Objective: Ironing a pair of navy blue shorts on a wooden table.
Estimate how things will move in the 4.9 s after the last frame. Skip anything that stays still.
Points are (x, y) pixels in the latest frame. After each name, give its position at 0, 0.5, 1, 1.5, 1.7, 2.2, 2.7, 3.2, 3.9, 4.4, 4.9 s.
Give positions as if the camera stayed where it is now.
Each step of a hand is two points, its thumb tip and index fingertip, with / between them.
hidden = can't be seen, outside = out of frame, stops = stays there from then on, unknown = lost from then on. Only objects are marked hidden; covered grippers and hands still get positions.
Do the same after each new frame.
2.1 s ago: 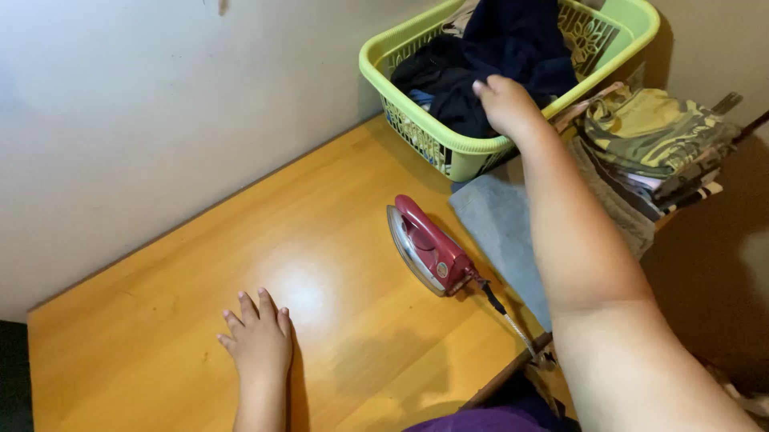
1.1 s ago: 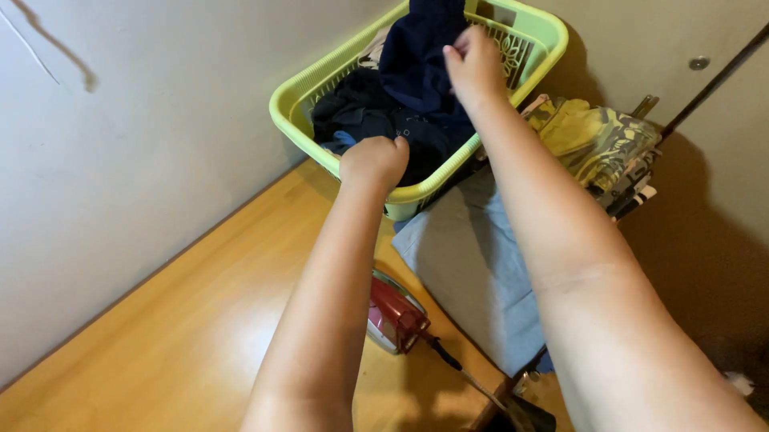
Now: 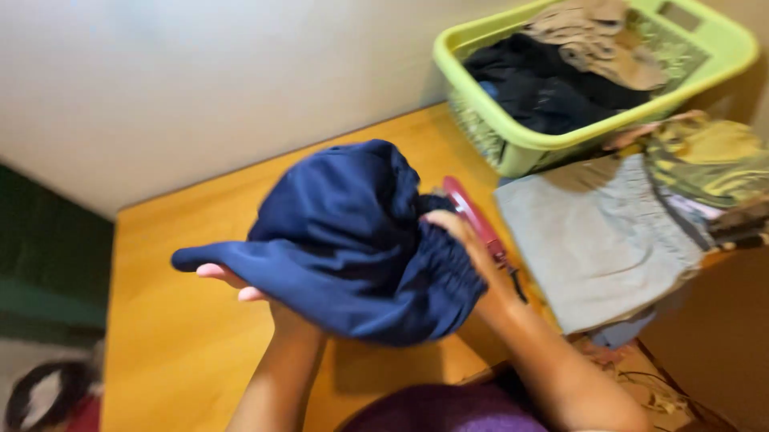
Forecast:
navy blue shorts: (354, 246) (301, 340) (311, 333) (336, 335) (330, 335) (330, 336) (320, 356) (323, 327) (342, 321) (268, 321) (298, 280)
left hand: (345, 229)/(327, 197) (256, 416)/(254, 388) (289, 397)/(308, 358) (282, 376)/(274, 348) (283, 411)/(288, 393) outside/(270, 429) (192, 428)/(197, 413) (219, 261)/(207, 242) (260, 271)/(252, 258) (128, 315)/(113, 321) (141, 217)/(121, 213)
right hand: (429, 253)/(422, 219) (431, 354)/(421, 331) (398, 284)/(394, 254) (429, 292)/(437, 253) (446, 394)/(420, 361) (448, 351)/(439, 339) (498, 378)/(479, 345) (432, 263)/(433, 237) (420, 274)/(422, 248) (444, 229)/(445, 212) (408, 162)/(416, 141)

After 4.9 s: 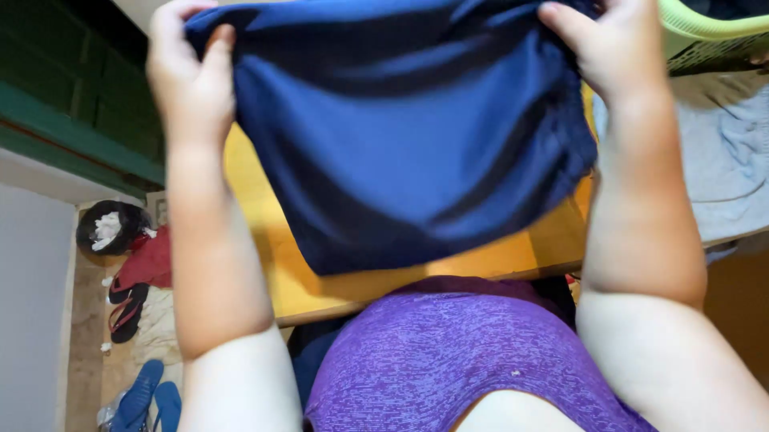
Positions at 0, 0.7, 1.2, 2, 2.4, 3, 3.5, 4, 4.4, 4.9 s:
navy blue shorts: (402, 126) (386, 148) (389, 136) (391, 134) (388, 134) (390, 135) (382, 146) (381, 154) (385, 147) (379, 149)
left hand: (228, 29)/(209, 15) (341, 268)/(320, 232) (346, 236)/(335, 227) (326, 218)/(322, 199) (358, 239)/(346, 216) (349, 239)/(351, 230) (328, 257)/(313, 251) (340, 261)/(319, 273) (383, 231)/(365, 191) (376, 247)/(343, 195)
right hand: (544, 13)/outside (435, 215)/(431, 177) (381, 224)/(380, 215) (388, 196)/(387, 187) (386, 197)/(384, 187) (384, 201)/(381, 188) (419, 172)/(414, 157) (456, 142)/(460, 118) (437, 142)/(447, 106) (391, 149)/(397, 109)

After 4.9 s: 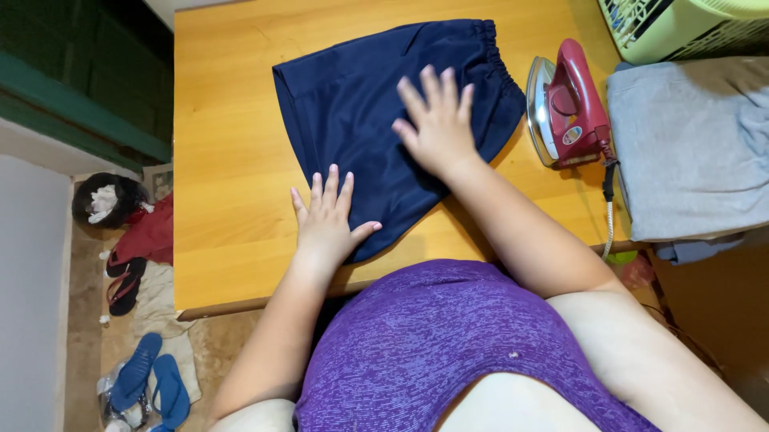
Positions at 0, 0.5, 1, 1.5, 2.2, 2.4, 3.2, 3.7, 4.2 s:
navy blue shorts: (387, 126) (380, 150) (387, 127) (376, 139) (374, 148) (377, 145) (388, 135) (393, 121) (394, 111)
left hand: (381, 227)/(348, 173) (357, 215)/(317, 191) (377, 163)/(354, 120) (349, 182)/(326, 134) (417, 118)/(430, 68) (433, 114)/(440, 79) (385, 115)/(400, 76) (339, 106)/(326, 78) (373, 151)/(357, 111)
right hand: (399, 127)/(407, 85) (436, 108)/(451, 84) (451, 73)/(459, 40) (465, 88)/(468, 63) (464, 101)/(467, 66) (460, 111)/(471, 58) (472, 88)/(504, 24) (432, 104)/(447, 69) (418, 126)/(444, 84)

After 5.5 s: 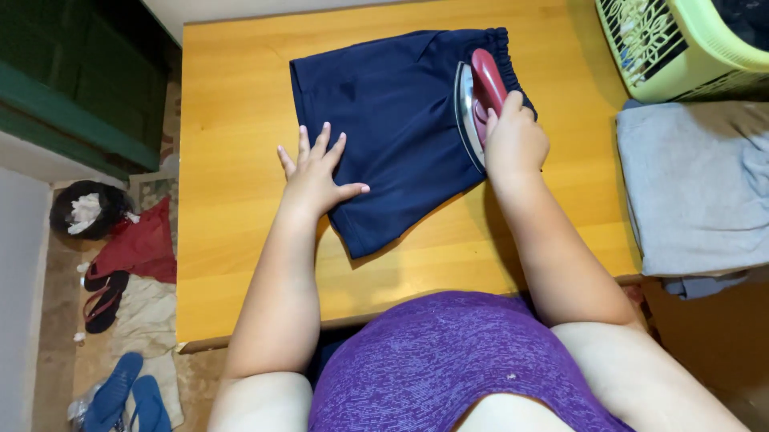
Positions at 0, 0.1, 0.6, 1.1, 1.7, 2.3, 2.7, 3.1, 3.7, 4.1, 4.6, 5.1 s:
navy blue shorts: (399, 130) (399, 130) (399, 130) (399, 130) (402, 128) (414, 134) stops
red clothes iron: (485, 110) (483, 108) (478, 105) (479, 106) (507, 140) (478, 105) (492, 133) (462, 74) (486, 159) (463, 106) (458, 101) (474, 153)
left hand: (367, 192)/(343, 133) (366, 191)/(342, 132) (368, 185)/(342, 126) (368, 186)/(340, 129) (391, 128)/(376, 87) (414, 145)/(404, 105) (415, 153)/(408, 110) (419, 153)/(410, 109) (416, 156)/(407, 113) (419, 160)/(410, 114) (420, 159)/(411, 112) (423, 181)/(419, 133)
right hand: (489, 112)/(513, 101) (489, 107)/(513, 75) (497, 94)/(491, 52) (504, 102)/(492, 57) (526, 146)/(537, 100) (496, 99)/(489, 57) (503, 139)/(513, 95) (474, 73)/(475, 32) (501, 163)/(504, 123) (475, 110)/(483, 68) (471, 101)/(474, 63) (488, 158)/(493, 116)

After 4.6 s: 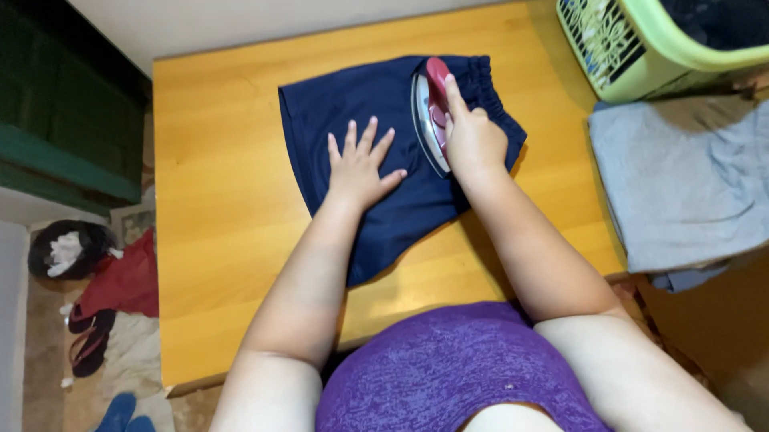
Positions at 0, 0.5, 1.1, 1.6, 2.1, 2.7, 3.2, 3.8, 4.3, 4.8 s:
navy blue shorts: (394, 156) (394, 156) (384, 163) (382, 157) (409, 210) (411, 174) (405, 170) stops
red clothes iron: (435, 116) (455, 166) (432, 143) (530, 201) (561, 160) (569, 153) stops
left hand: (403, 175)/(391, 130) (409, 197)/(400, 149) (386, 193)/(363, 142) (390, 188)/(355, 140) (424, 199)/(432, 133) (388, 251)/(375, 199) (383, 273)/(367, 227) stops
right hand: (448, 116)/(447, 79) (470, 170)/(470, 129) (447, 144)/(440, 105) (547, 197)/(547, 151) (574, 154)/(590, 121) (474, 221)/(470, 191) (475, 203)/(478, 171) stops

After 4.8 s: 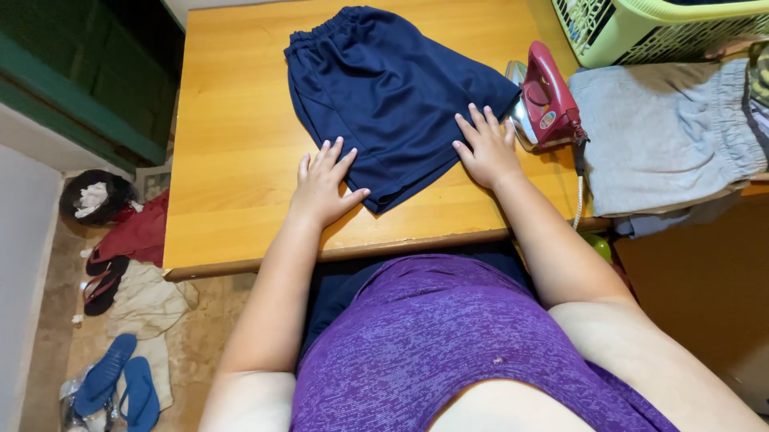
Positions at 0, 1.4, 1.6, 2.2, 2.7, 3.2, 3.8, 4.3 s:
navy blue shorts: (394, 106) (399, 150) stops
red clothes iron: (544, 100) (534, 96) (540, 87) (426, 91) (474, 164) (455, 125) (417, 55) (464, 122)
left hand: (366, 194)/(354, 151) (352, 180)/(343, 143) (352, 177)/(342, 143) (376, 92)/(381, 63) (374, 90)/(379, 61) (381, 74)/(389, 45) (376, 60)/(382, 30) (383, 53)/(389, 24)
right hand: (456, 143)/(458, 115) (529, 108)/(545, 85) (540, 92)/(560, 89) (434, 106)/(433, 55) (485, 186)/(485, 133) (468, 145)/(468, 95) (419, 79)/(419, 22) (472, 149)/(476, 91)

